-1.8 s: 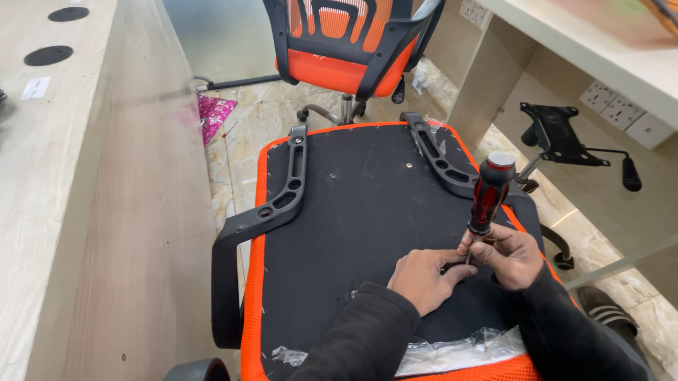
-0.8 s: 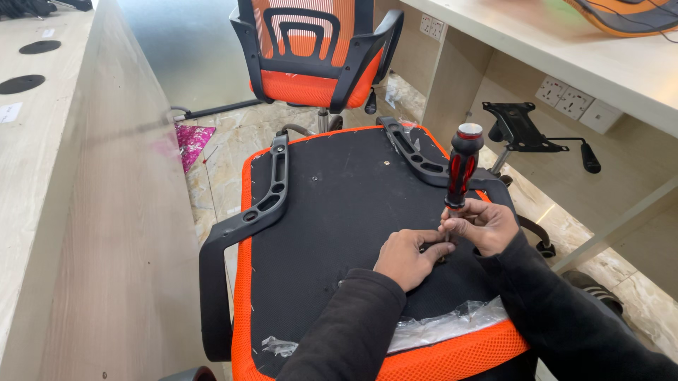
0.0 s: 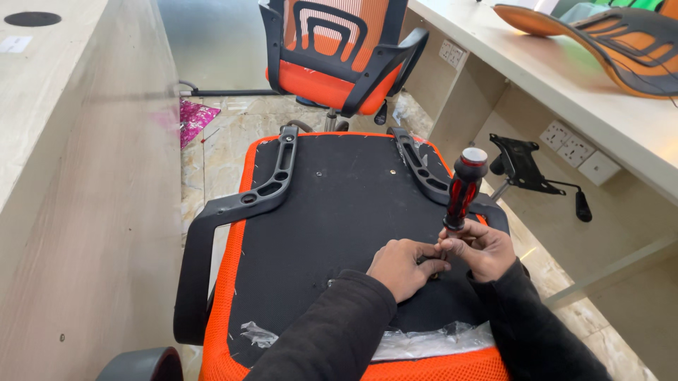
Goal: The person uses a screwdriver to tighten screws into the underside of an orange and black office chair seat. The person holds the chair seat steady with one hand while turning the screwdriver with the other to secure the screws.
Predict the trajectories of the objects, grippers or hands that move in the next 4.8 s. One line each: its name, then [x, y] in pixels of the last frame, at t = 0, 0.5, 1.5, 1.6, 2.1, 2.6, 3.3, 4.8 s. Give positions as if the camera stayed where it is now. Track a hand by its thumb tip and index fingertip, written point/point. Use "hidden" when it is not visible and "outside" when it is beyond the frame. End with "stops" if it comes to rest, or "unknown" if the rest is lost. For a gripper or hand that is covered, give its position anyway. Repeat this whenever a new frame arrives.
red and black screwdriver: [458, 212] [456, 217] [455, 215] [458, 215] [463, 209] [480, 207] [425, 254] [410, 276]
left hand: [447, 265]/[446, 260] [447, 270]/[442, 263] [447, 274]/[445, 268] [446, 271]/[448, 264] [449, 277]/[444, 263] [450, 286]/[444, 271] [411, 221]/[408, 218] [382, 223]/[407, 220]
right hand: [448, 243]/[445, 231] [449, 249]/[443, 238] [443, 246]/[440, 239] [447, 245]/[442, 238] [448, 243]/[444, 236] [463, 236]/[452, 231] [442, 260]/[433, 252] [398, 280]/[396, 247]

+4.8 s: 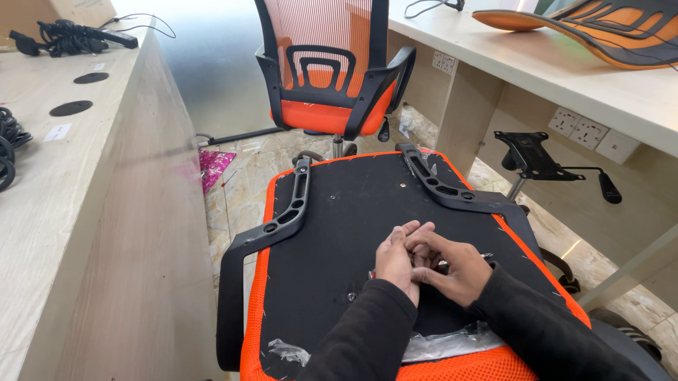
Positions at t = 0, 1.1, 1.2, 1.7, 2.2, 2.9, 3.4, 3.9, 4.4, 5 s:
red and black screwdriver: [408, 268] [408, 268] [408, 268] [408, 268] [408, 268] [408, 268] [408, 268] [408, 268] [408, 268] [422, 264]
small silver screw: hidden hidden [481, 262] [461, 266] [460, 266] [456, 267] [454, 267] stops
left hand: [393, 225]/[417, 220] [456, 241]/[455, 243] [456, 253]/[456, 253] [442, 261]/[440, 256] [441, 258]/[436, 252] [440, 257]/[435, 251] [438, 252]/[434, 248] [435, 245]/[433, 240] stops
right hand: [414, 277]/[408, 246] [475, 261]/[469, 245] [473, 270]/[470, 261] [453, 275]/[452, 264] [456, 275]/[455, 269] [448, 280]/[462, 274] [450, 284]/[449, 263] [449, 280]/[451, 268] [453, 276]/[459, 268] [457, 258]/[455, 249]

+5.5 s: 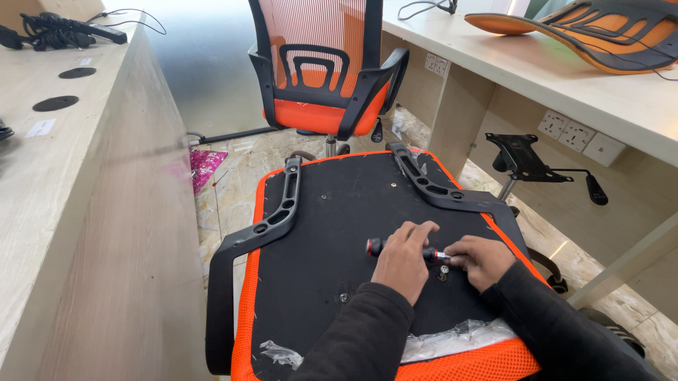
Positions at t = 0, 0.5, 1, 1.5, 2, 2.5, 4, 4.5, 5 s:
red and black screwdriver: [423, 253] [496, 200] [471, 207] [464, 208] [459, 205] [460, 203] [457, 208] [467, 210] [452, 208]
left hand: [417, 249]/[433, 228] [428, 253]/[440, 253] [442, 272]/[441, 251] [449, 274]/[444, 256] [446, 264]/[453, 259] [451, 265]/[455, 258] [450, 266]/[456, 262] [451, 272]/[450, 265] [448, 265]/[455, 261]
right hand: [458, 260]/[449, 252] [478, 231]/[470, 229] [461, 240]/[451, 239] [455, 240]/[446, 238] [448, 243]/[446, 236] [455, 242]/[444, 237] stops

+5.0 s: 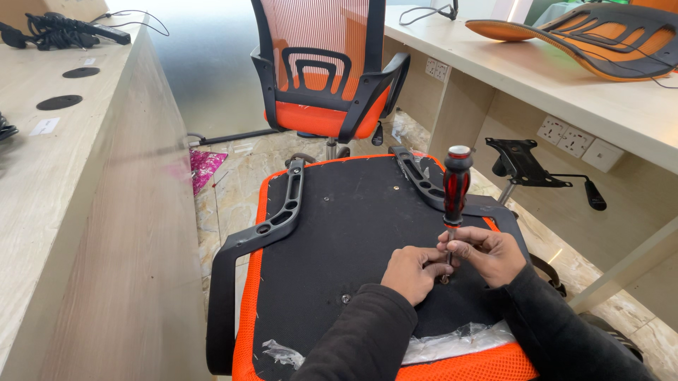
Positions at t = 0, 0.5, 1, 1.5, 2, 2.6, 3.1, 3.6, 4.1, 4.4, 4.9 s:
red and black screwdriver: [453, 210] [455, 214] [471, 208] [467, 208] [468, 210] [467, 209] [469, 208] [468, 212] [471, 207] [466, 206] [458, 207]

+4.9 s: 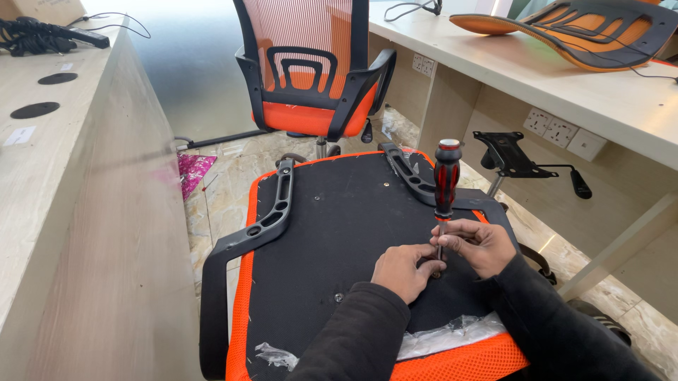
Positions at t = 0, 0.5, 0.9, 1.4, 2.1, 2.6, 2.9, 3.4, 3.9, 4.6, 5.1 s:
red and black screwdriver: [444, 203] [457, 203] [453, 203] [458, 204] [458, 207] [453, 205] stops

